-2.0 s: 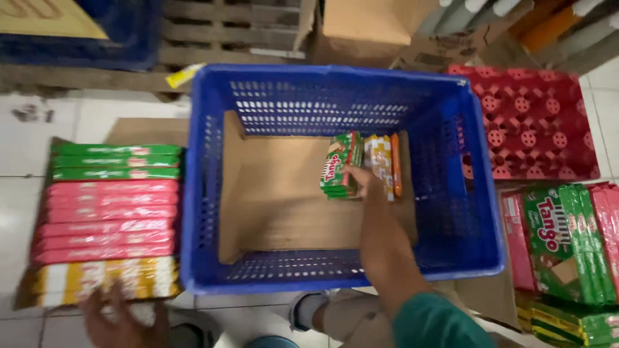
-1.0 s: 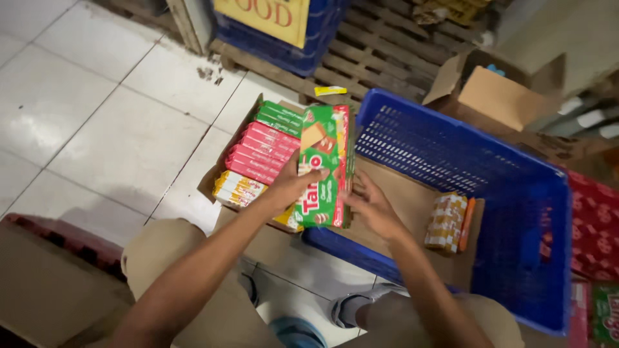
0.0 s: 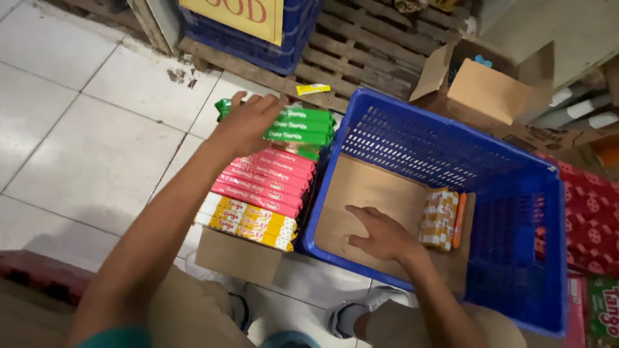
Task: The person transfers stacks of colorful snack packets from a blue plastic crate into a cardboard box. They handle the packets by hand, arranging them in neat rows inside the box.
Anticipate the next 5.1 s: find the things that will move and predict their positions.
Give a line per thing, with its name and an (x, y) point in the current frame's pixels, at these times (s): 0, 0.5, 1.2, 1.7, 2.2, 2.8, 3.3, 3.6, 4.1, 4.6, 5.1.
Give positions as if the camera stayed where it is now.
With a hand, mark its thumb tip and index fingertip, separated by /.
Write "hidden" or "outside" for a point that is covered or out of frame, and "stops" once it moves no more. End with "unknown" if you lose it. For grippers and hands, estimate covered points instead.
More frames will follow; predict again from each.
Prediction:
stack of yellow and white Tango wafer packets: (439, 218) (439, 218) (439, 218) (439, 218) (444, 208) (441, 205) (460, 176) (409, 177) (320, 166) (267, 154) (264, 151)
left hand: (267, 145)/(284, 107) (276, 141)/(289, 101) (281, 150)/(294, 106) (342, 232)/(340, 217) (340, 230)/(331, 219) (336, 227)/(333, 217) (344, 225)/(341, 216) (376, 192)/(375, 175) (292, 201)/(296, 153) (253, 171)/(272, 139) (256, 170)/(282, 132)
right hand: (348, 239)/(346, 206) (350, 236)/(349, 206) (354, 229)/(355, 201) (414, 220)/(420, 221) (430, 210)/(463, 209) (442, 199)/(468, 193) (460, 182)/(463, 161) (409, 203)/(431, 164) (399, 177)/(395, 153) (397, 180)/(390, 166) (387, 185)/(382, 173)

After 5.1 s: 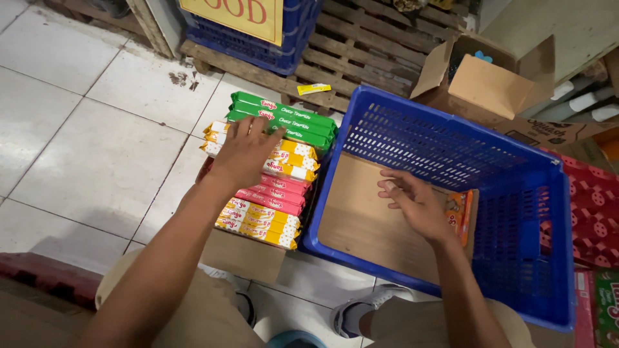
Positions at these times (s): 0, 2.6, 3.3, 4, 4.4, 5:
orange Tango wafer packet: (458, 217) (452, 200) (400, 182) (257, 174) (262, 166) (267, 173)
left hand: (255, 172)/(282, 133) (338, 264)/(347, 235) (370, 229)/(361, 173) (260, 186)/(273, 170) (271, 180)/(288, 156) (279, 182)/(279, 148)
right hand: (388, 185)/(382, 172) (448, 201)/(452, 199) (402, 200)/(416, 172) (378, 202)/(380, 177) (351, 206)/(355, 177) (287, 157)/(295, 117)

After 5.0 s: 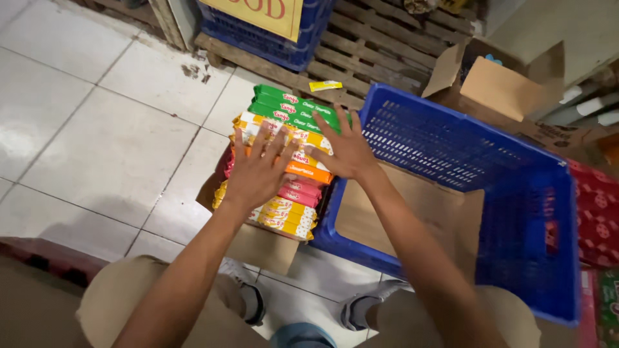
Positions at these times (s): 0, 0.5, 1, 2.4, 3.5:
orange Tango wafer packet: (283, 165) (283, 165) (283, 165) (283, 165) (273, 182)
left hand: (297, 177)/(298, 143) (286, 179)/(289, 166) (297, 182)/(302, 153) (219, 199)/(225, 209) (235, 193)/(216, 199)
right hand: (305, 152)/(314, 113) (325, 185)/(318, 145) (321, 179)/(320, 139) (314, 193)/(305, 151) (295, 219)/(277, 202)

